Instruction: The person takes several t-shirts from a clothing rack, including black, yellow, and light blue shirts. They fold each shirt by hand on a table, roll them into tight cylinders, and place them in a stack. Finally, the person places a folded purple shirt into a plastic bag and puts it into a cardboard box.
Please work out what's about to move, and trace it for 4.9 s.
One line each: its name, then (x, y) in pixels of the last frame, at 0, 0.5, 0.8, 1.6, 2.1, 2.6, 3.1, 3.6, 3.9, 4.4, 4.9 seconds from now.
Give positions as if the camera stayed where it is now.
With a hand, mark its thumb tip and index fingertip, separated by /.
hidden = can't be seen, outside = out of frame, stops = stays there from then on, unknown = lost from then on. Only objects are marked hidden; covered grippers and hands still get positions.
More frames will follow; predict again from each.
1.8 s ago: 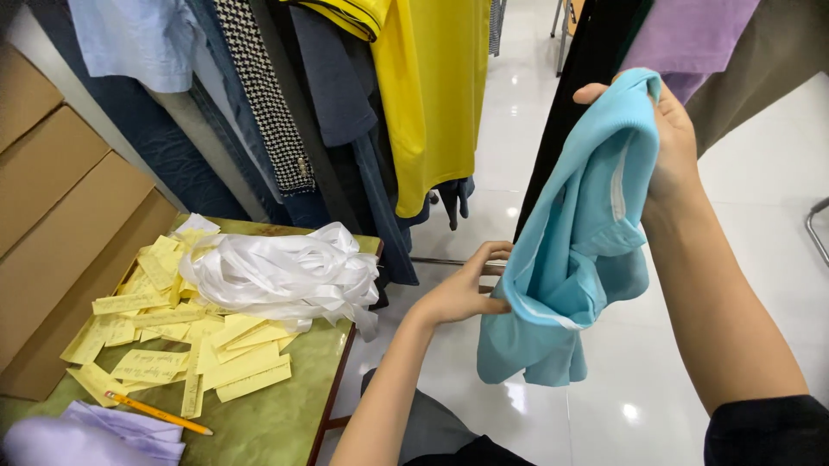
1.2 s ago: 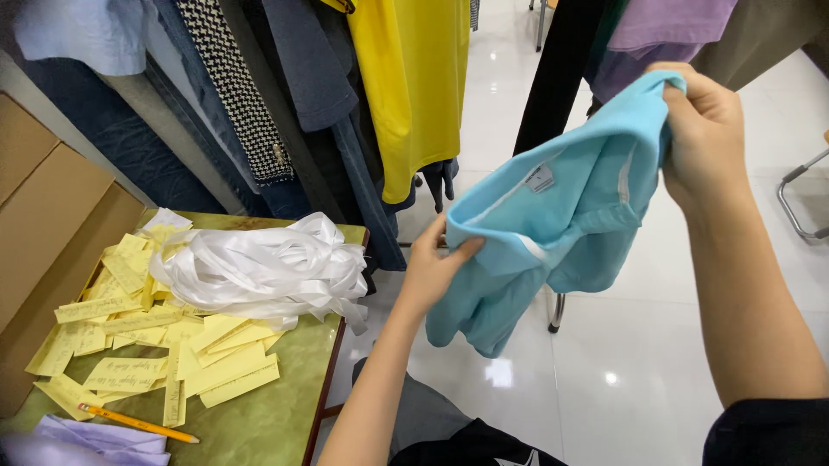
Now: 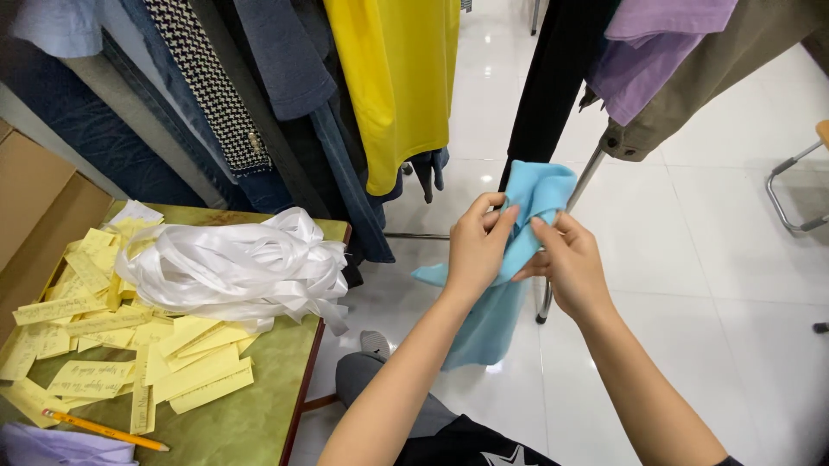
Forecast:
light blue polo shirt: (521, 239) (517, 250) (525, 253) (525, 266) (536, 254) (545, 245) (539, 255) (526, 274) (515, 287) (491, 275) (475, 220)
left hand: (512, 210)/(512, 206) (521, 211)/(516, 200) (527, 216)/(526, 214) (498, 235)/(507, 231) (445, 251)/(449, 227) (418, 254)/(413, 250) (495, 273)/(470, 247) (489, 289)/(465, 248) (464, 312)/(455, 301) (394, 330)/(398, 317) (388, 325)/(388, 314)
right hand: (535, 220)/(532, 230) (522, 238)/(513, 238) (544, 226)/(547, 192) (564, 244)/(570, 234) (581, 205)/(596, 189) (591, 186)/(600, 169) (561, 199)/(568, 183) (557, 213)/(564, 198) (545, 247)/(555, 231) (537, 212)/(554, 192) (539, 160)/(543, 139)

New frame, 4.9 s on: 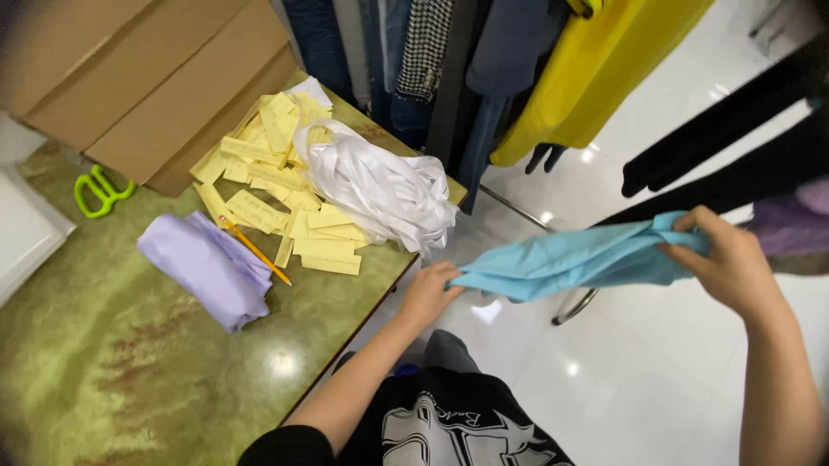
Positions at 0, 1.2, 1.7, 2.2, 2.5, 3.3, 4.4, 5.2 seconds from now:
light blue polo shirt: (580, 259) outside (74, 426) (95, 406) (124, 387) (134, 403) (117, 438) (164, 412)
left hand: (467, 287)/(470, 279) outside outside outside (39, 410)/(33, 399) (24, 371)/(44, 366) (70, 419)/(67, 420) (88, 404)/(65, 389)
right hand: (664, 250)/(680, 237) outside outside (67, 302)/(55, 284) (77, 291)/(83, 258) (120, 342)/(87, 340) (107, 366)/(50, 377) (138, 363)/(131, 340)

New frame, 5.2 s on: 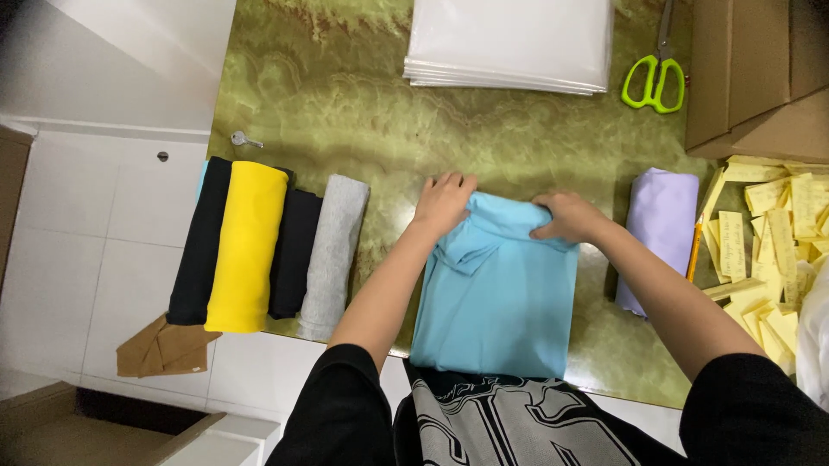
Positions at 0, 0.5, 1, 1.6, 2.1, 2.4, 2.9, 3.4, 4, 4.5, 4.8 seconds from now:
light blue polo shirt: (499, 278) (496, 281) (494, 280) (490, 290) (489, 289) (480, 279) (475, 295) (485, 264) (467, 274) (474, 261) (479, 271)
left hand: (465, 212)/(470, 190) (454, 205)/(459, 207) (442, 233)/(446, 221) (451, 243)/(454, 240) (437, 254)/(446, 222) (437, 217)/(452, 193) (424, 252)/(435, 240) (435, 241)/(440, 226) (417, 251)/(424, 245) (454, 236)/(439, 195) (434, 269)/(434, 235)
right hand: (529, 236)/(530, 208) (534, 239)/(527, 202) (522, 239)/(519, 196) (526, 252)/(525, 230) (513, 268)/(517, 228) (516, 241)/(518, 205) (507, 281)/(503, 250) (526, 232)/(527, 195) (514, 261)/(524, 219) (515, 264)/(516, 233) (515, 280)/(527, 224)

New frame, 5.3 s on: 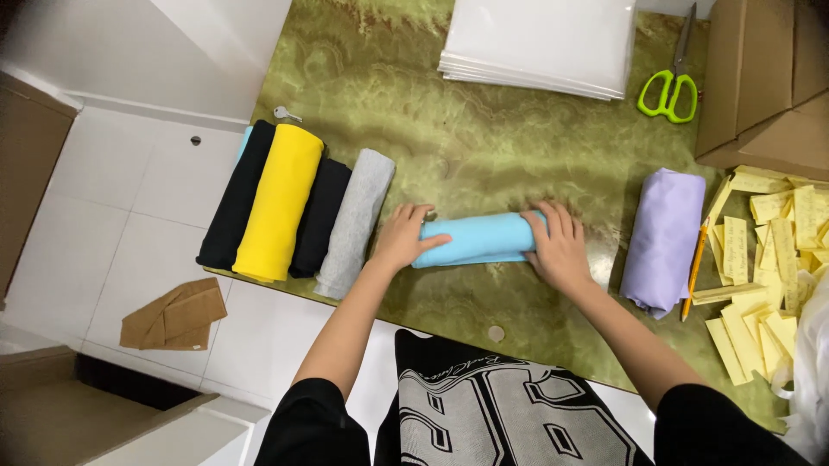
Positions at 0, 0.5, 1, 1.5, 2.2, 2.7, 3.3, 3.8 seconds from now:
light blue polo shirt: (477, 239) (493, 254) (362, 192) (336, 212) (321, 222) stops
left hand: (449, 238)/(431, 211) (439, 287)/(426, 245) (324, 269)/(279, 258) (357, 260)/(342, 244) (446, 270)/(439, 241) (517, 256)/(513, 220) (631, 147)/(638, 117) unknown
right hand: (525, 253)/(523, 213) (524, 273)/(534, 239) (362, 168)/(376, 134) (443, 249)/(438, 223) (527, 285)/(543, 264) (538, 290)/(557, 255) outside unknown

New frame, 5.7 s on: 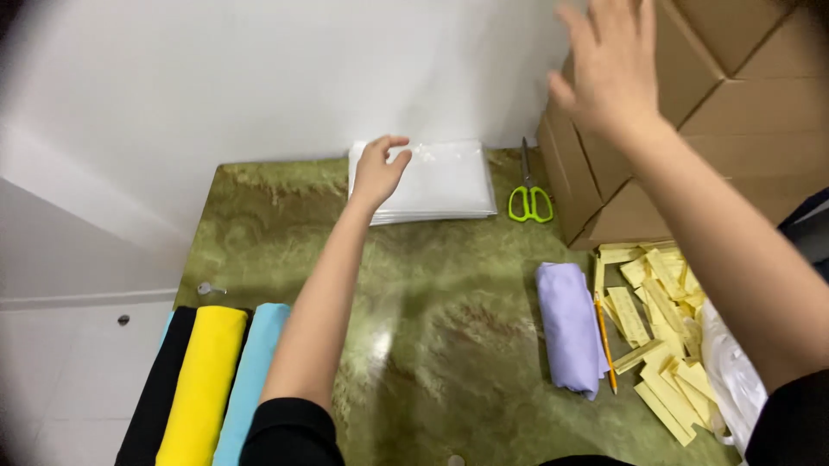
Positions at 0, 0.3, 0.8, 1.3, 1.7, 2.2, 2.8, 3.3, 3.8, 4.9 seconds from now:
clear plastic zip bag: hidden (423, 175) (425, 174) (423, 172) (431, 199) (430, 292) (434, 316) (432, 280) (423, 234) (431, 314)
left hand: (407, 152)/(407, 142) (374, 215)/(358, 208) (362, 216)/(355, 215) (359, 199)/(357, 207) (370, 234)/(365, 236) (372, 335)/(367, 343) (365, 357)/(361, 363) (339, 299)/(342, 285) (318, 212)/(320, 207) (377, 370)/(366, 343)

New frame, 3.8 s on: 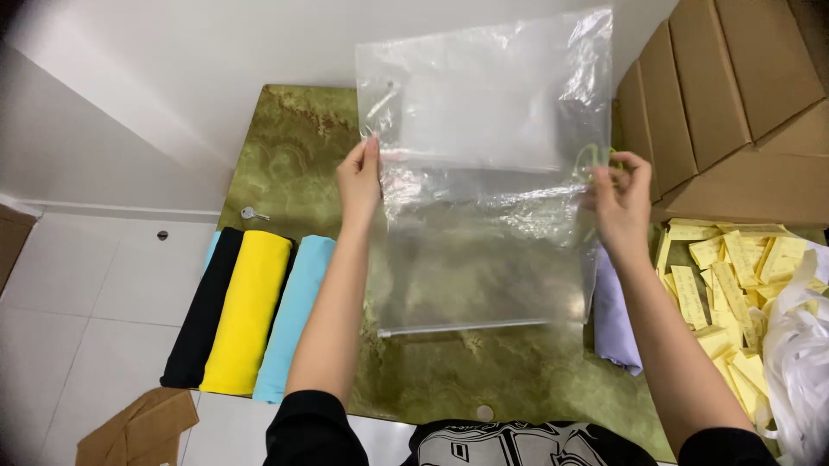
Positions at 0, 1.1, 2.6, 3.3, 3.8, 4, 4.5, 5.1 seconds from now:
clear plastic zip bag: (484, 181) (474, 268) (483, 256) (481, 255) (480, 261) (478, 262) (472, 261) (471, 255)
left hand: (374, 144)/(375, 139) (413, 316)/(404, 288) (426, 334)/(423, 332) (424, 333)/(425, 326) (423, 344)/(421, 336) (422, 348)/(419, 342) (397, 342)/(390, 344) (408, 343)/(394, 334)
right hand: (601, 174)/(617, 158) (517, 299)/(537, 270) (431, 345)/(429, 328) (446, 345)/(436, 334) (426, 352)/(423, 341) (420, 355)/(417, 345) (432, 341)/(444, 339) (574, 332)/(578, 327)

